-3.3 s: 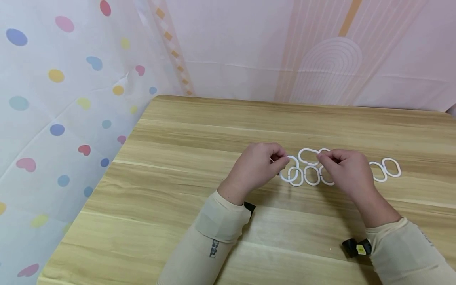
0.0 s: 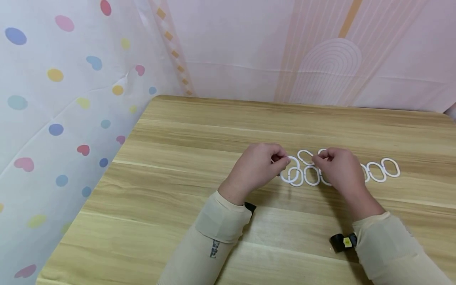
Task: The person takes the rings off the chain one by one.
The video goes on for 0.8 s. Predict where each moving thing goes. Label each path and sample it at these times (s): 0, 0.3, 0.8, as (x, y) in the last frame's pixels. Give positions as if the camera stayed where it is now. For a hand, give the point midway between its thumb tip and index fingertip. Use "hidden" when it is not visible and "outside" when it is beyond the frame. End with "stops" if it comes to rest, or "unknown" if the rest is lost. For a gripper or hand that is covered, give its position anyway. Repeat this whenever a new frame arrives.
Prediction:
right hand: (304, 159) (301, 158) (291, 157)

